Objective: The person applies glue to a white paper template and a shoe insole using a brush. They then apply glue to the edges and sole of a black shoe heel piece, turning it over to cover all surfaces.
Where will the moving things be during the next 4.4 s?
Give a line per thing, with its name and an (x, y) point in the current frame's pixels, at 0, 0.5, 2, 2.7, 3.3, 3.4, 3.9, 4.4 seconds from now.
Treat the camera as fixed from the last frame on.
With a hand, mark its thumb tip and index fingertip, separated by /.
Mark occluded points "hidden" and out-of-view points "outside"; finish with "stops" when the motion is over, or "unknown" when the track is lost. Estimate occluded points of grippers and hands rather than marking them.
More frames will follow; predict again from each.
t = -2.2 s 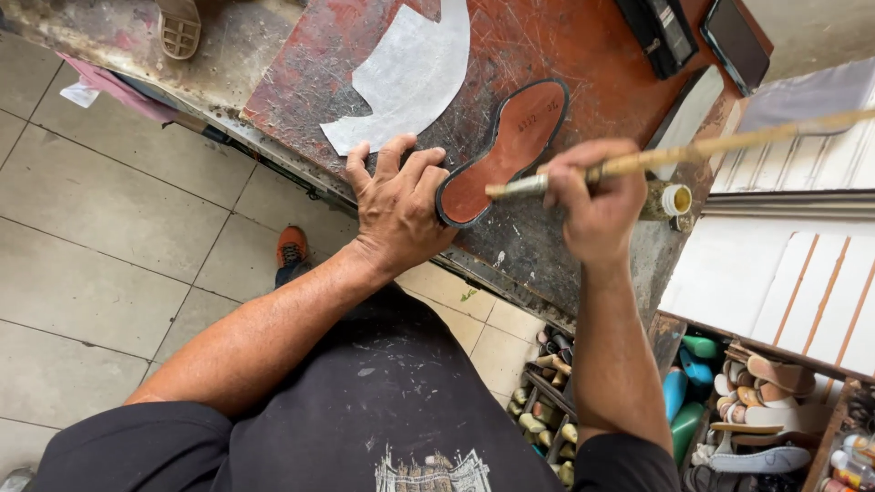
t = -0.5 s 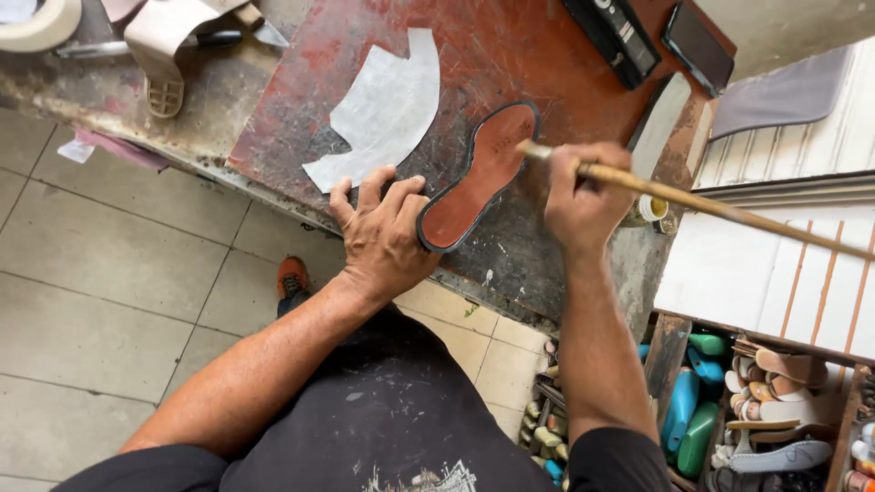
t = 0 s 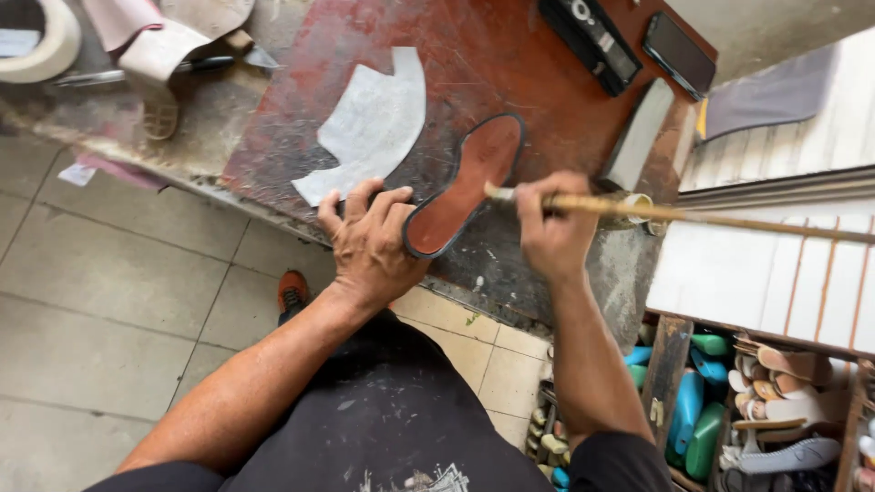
black heeled shoe sole with red-brown top: (466, 187) (514, 191) (508, 160) (444, 278) (378, 247) (379, 255) (361, 261) (347, 286)
long wooden-handled glue brush: (677, 216) (819, 262) (807, 284) (687, 307) (607, 320) (645, 255) (597, 258) (600, 250)
left hand: (428, 239)/(412, 224) (511, 318)/(484, 283) (477, 199)/(485, 149) (413, 294)/(462, 220) (345, 262)/(388, 176) (349, 268)/(396, 183) (341, 262)/(386, 182) (323, 292)/(378, 212)
right hand: (527, 186)/(541, 193) (729, 230)/(725, 225) (787, 289)/(812, 269) (560, 276)/(593, 266) (471, 298)/(497, 301) (517, 223)/(549, 234) (453, 219)/(490, 245) (471, 217)/(515, 232)

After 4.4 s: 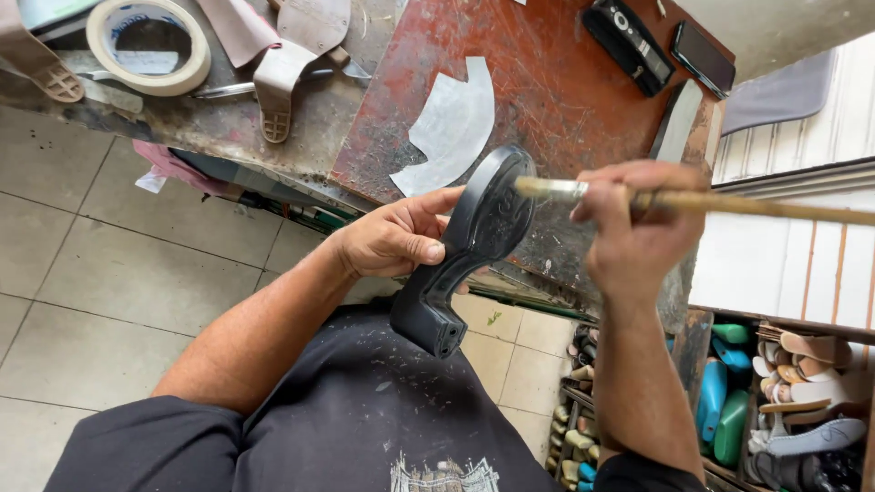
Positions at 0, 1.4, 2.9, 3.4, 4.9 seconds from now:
black heeled shoe sole with red-brown top: (468, 249) (543, 211) (555, 208) (571, 213) (555, 226)
long wooden-handled glue brush: (711, 202) (813, 280) (837, 231) (790, 283) (802, 315)
left hand: (442, 256)/(484, 186) (518, 225)/(536, 155) (538, 221)/(549, 161) (551, 214)/(567, 154) (530, 240)/(555, 170)
right hand: (586, 183)/(626, 194) (710, 232)/(718, 246) (787, 210)/(794, 216) (679, 275)/(707, 264) (706, 277)/(742, 290)

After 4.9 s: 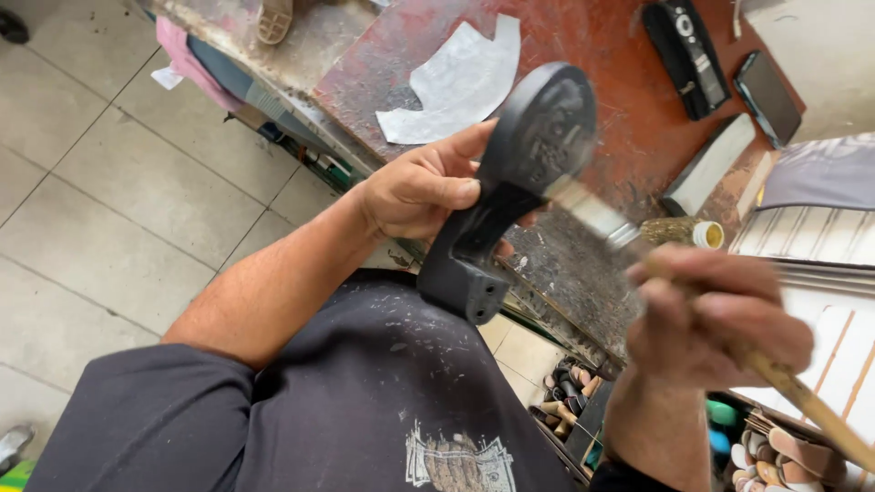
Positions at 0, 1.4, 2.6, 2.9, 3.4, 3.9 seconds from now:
black heeled shoe sole with red-brown top: (509, 194) (540, 196) (496, 144) (484, 121) (475, 109) (458, 87)
long wooden-handled glue brush: (759, 364) (722, 271) (654, 320) (694, 306) (743, 285) (666, 376)
left hand: (475, 201)/(530, 133) (486, 234)/(558, 144) (460, 175)/(499, 53) (449, 146)/(467, 28) (443, 135)/(467, 26) (429, 110)/(447, 3)
right hand: (658, 291)/(696, 317) (620, 283)/(656, 265) (606, 332)/(635, 335) (644, 314)/(636, 313) (659, 257)/(692, 255) (565, 314)/(579, 328)

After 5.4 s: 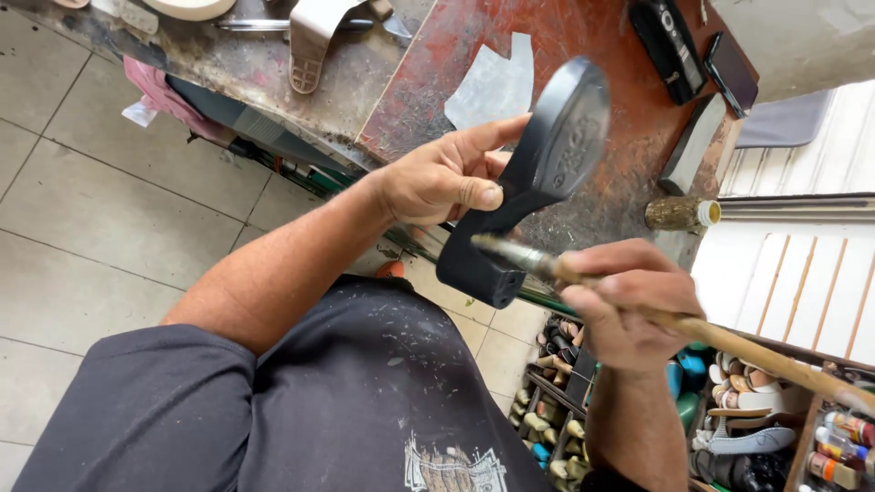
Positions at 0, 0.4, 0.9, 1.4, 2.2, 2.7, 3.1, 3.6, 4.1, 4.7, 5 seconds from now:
black heeled shoe sole with red-brown top: (526, 189) (539, 233) (593, 261) (614, 223) (586, 196) (564, 195) (570, 206) (581, 234) (569, 184) (580, 167) (588, 198)
long wooden-handled glue brush: (690, 327) (824, 335) outside outside (813, 207) (854, 251) (804, 271) (842, 199) (761, 328) (770, 349) (791, 328)
left hand: (494, 197)/(544, 114) (508, 237)/(564, 178) (560, 274)/(610, 216) (595, 248)/(606, 167) (582, 211)/(591, 150) (571, 212)/(559, 150) (562, 207)/(574, 159) (576, 242)/(590, 187) (573, 186)/(559, 143) (580, 171)/(564, 116) (587, 210)/(583, 151)
right hand: (589, 287)/(626, 294) (745, 263)/(732, 293) (801, 297)/(839, 310) outside (721, 210)/(727, 207) (802, 230)/(816, 228) (825, 273)/(807, 254) (770, 174)/(776, 183) (681, 289)/(698, 291) (695, 297)/(714, 311) (716, 283)/(738, 287)

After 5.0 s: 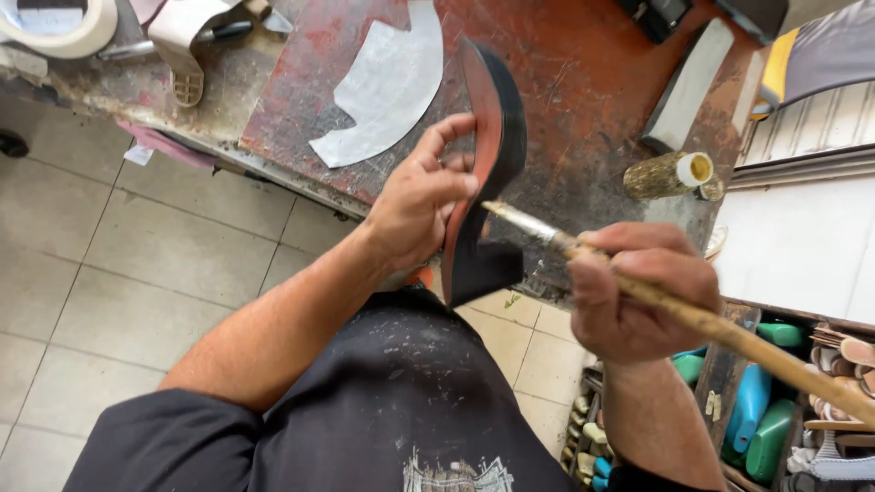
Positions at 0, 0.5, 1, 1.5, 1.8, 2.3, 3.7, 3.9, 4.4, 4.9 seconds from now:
black heeled shoe sole with red-brown top: (485, 175) (494, 265) (463, 143) (458, 116) (451, 111) (501, 198) outside outside (500, 68) (530, 48)
long wooden-handled glue brush: (697, 321) (786, 129) (695, 333) (739, 270) (715, 340) (815, 175) outside outside outside outside
left hand: (474, 189)/(478, 122) (473, 283)/(507, 205) (451, 149)/(444, 85) (441, 115)/(422, 52) (442, 120)/(416, 59) (491, 211)/(497, 130) (451, 130)/(461, 100) (451, 96)/(458, 63) (476, 133)/outside (503, 166)/outside
right hand: (591, 264)/(626, 268) (645, 107)/(662, 120) (583, 288)/(605, 296) (638, 211)/(662, 228) (561, 285)/(570, 318) (671, 109)/(674, 129) (483, 63)/(546, 1) outside (503, 163)/(548, 5) (847, 174)/(833, 178)

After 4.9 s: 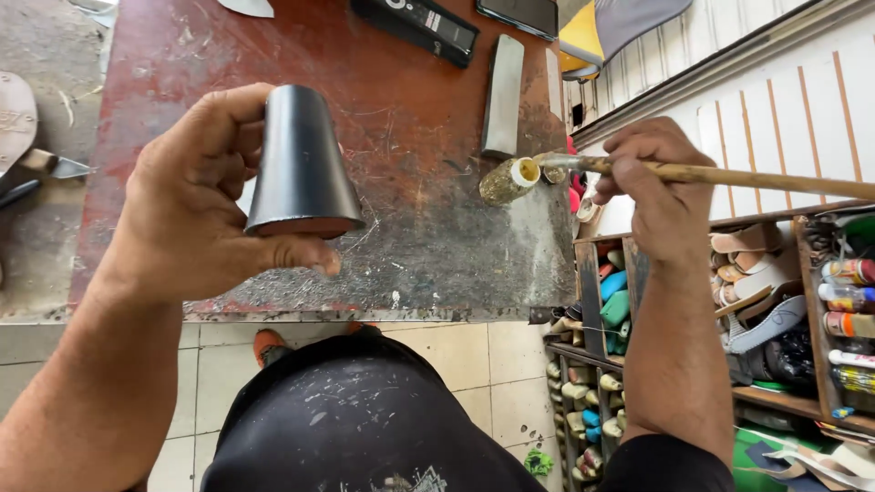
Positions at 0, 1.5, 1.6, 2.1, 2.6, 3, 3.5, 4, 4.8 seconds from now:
black heeled shoe sole with red-brown top: (301, 167) (370, 247) (369, 250) (374, 256) (367, 270) (366, 296) (367, 295) (350, 319) (336, 295)
long wooden-handled glue brush: (711, 175) (655, 113) (666, 111) (681, 145) (610, 218) (598, 212) (584, 259) (606, 263) (538, 261)
left hand: (325, 271)/(286, 103) (379, 297)/(381, 194) (379, 300)/(382, 195) (376, 296)/(379, 189) (354, 286)/(389, 185) (378, 358)/(379, 228) (348, 315)/(377, 232) (325, 362)/(371, 227) (263, 238)/(368, 220)
right hand: (615, 161)/(608, 166) (550, 160)/(552, 157) (572, 149)/(574, 144) (630, 153)/(629, 157) (532, 231)/(566, 205) (542, 241)/(556, 212) (512, 280)/(533, 261) (510, 272)/(548, 257) (469, 314)/(488, 290)

